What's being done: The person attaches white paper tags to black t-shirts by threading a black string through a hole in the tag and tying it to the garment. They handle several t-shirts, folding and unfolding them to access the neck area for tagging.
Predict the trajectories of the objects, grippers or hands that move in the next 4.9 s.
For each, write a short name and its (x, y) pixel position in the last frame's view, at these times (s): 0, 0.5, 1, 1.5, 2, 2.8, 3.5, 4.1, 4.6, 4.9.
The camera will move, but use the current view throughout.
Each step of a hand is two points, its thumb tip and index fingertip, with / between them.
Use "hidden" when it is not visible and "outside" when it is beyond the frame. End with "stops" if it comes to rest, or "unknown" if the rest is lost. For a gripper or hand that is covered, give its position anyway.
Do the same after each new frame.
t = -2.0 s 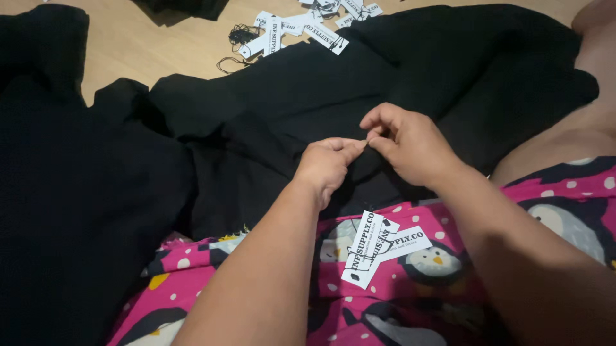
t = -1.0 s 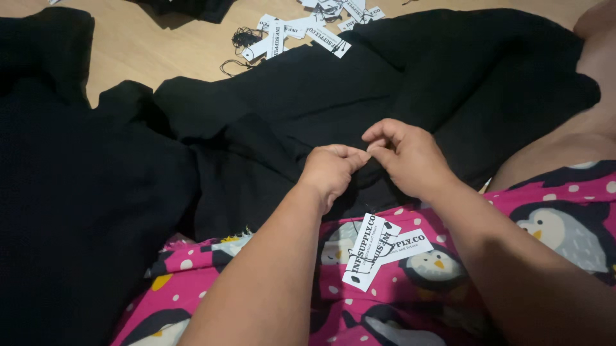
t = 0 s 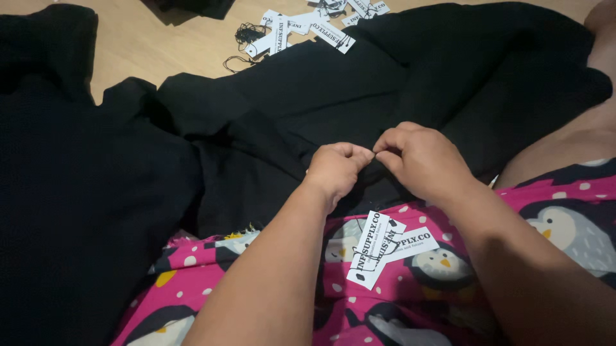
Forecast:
right hand: (384, 152)/(377, 152) (385, 152)/(377, 155) (381, 152)/(373, 153) (380, 153)/(373, 152) (380, 151)/(377, 159) (377, 157)/(372, 159) (380, 157)/(375, 160) (376, 154)/(372, 158) (375, 161)/(368, 158) (374, 161)/(372, 133)

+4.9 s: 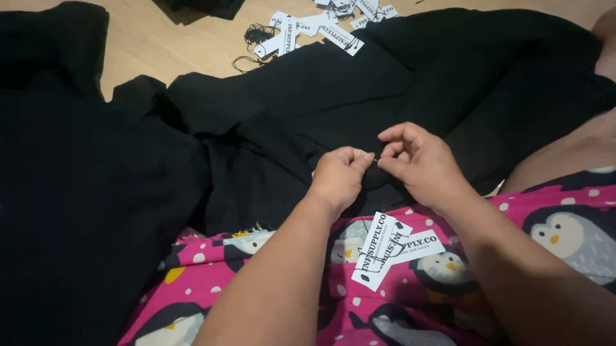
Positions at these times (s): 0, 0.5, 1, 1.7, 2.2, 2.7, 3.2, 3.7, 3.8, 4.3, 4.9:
left hand: (367, 155)/(372, 161) (367, 154)/(372, 163) (368, 155)/(372, 162) (368, 157)/(370, 166) (369, 154)/(373, 161) (367, 157)/(372, 163) (363, 157)/(368, 159) (361, 151)/(367, 164) (364, 152)/(369, 164) (367, 148)/(371, 159) (350, 135)/(360, 143)
right hand: (382, 163)/(381, 136) (383, 161)/(374, 151) (381, 159)/(373, 151) (378, 158)/(365, 145) (378, 157)/(371, 145) (384, 161)/(374, 156) (381, 158)/(377, 157) (374, 156)/(375, 159) (376, 155)/(377, 162) (390, 150)/(383, 155) (389, 155)/(381, 146)

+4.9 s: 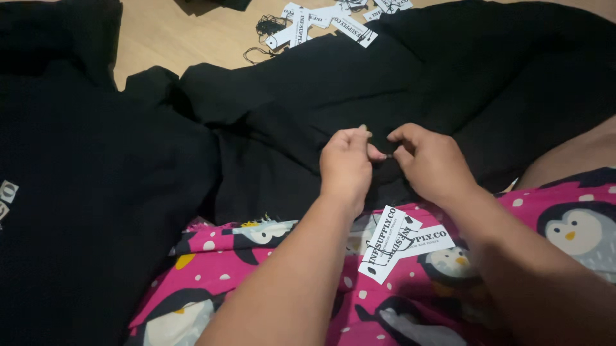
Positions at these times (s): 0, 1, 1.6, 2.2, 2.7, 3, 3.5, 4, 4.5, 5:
white paper tag with black string: hidden hidden (447, 170) (417, 181) (408, 178) (408, 181) stops
left hand: (360, 128)/(371, 136) (362, 115)/(371, 125) (343, 114)/(355, 107) (379, 136)/(383, 131) (380, 139)/(383, 137) (379, 139)/(386, 143) (387, 141)/(390, 149) (384, 139)/(388, 145) (380, 143)/(383, 147) (380, 143)/(384, 148)
right hand: (399, 150)/(391, 140) (409, 119)/(426, 136) (410, 149)/(412, 152) (391, 150)/(386, 139) (403, 135)/(400, 139) (396, 144)/(387, 142) (396, 144)/(390, 146) (391, 144)/(381, 144) (398, 144)/(387, 151) (394, 149)/(390, 154)

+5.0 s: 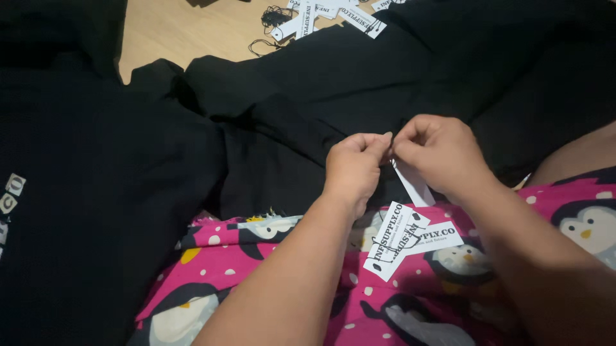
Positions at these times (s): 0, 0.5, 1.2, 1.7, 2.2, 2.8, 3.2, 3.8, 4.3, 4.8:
right hand: (401, 143)/(398, 148) (401, 135)/(391, 124) (398, 135)/(388, 131) (401, 145)/(391, 142) (394, 134)/(387, 140) (396, 139)/(392, 145) (402, 138)/(397, 150) (400, 142)/(397, 157) (397, 142)/(393, 158) (396, 143)/(393, 149)

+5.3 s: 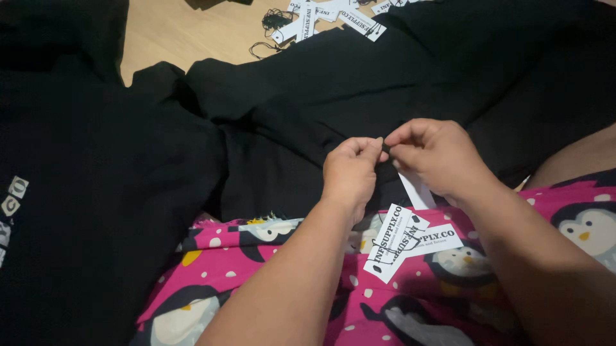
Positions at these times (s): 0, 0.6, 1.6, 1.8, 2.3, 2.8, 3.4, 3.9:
white paper tag with black string: (415, 185) (413, 179) (411, 177) (411, 175) (411, 174) (412, 176) (415, 173) (424, 168)
left hand: (377, 141)/(384, 145) (381, 128)/(391, 136) (379, 120)/(386, 121) (384, 117)/(388, 120) (391, 115)/(393, 122) (394, 116)/(396, 121) (415, 94)/(421, 104) (416, 103)/(418, 116)
right hand: (395, 152)/(385, 147) (404, 135)/(395, 128) (387, 129)/(388, 114) (392, 124)/(396, 115) (392, 131)/(398, 123) (401, 122)/(401, 115) (431, 98)/(430, 85) (426, 106)/(428, 86)

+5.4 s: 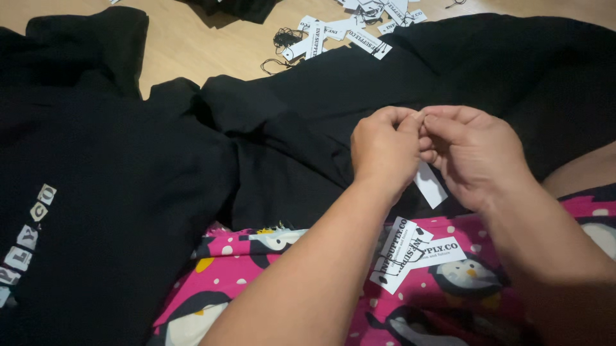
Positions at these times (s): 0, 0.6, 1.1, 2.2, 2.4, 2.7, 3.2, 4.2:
white paper tag with black string: (427, 183) (423, 185) (420, 187) (426, 195) (428, 194) (429, 195) (427, 181) (427, 181)
left hand: (417, 114)/(427, 124) (416, 120)/(419, 119) (410, 131)/(411, 130) (406, 144)/(408, 145) (412, 141)/(410, 140) (414, 144)/(411, 143) (371, 178)/(378, 164) (382, 184)/(385, 181)
right hand: (423, 117)/(420, 113) (421, 118)/(422, 113) (410, 133)/(407, 132) (406, 141)/(404, 147) (413, 139)/(411, 140) (410, 143)/(407, 143) (431, 151)/(447, 123) (422, 163)/(436, 145)

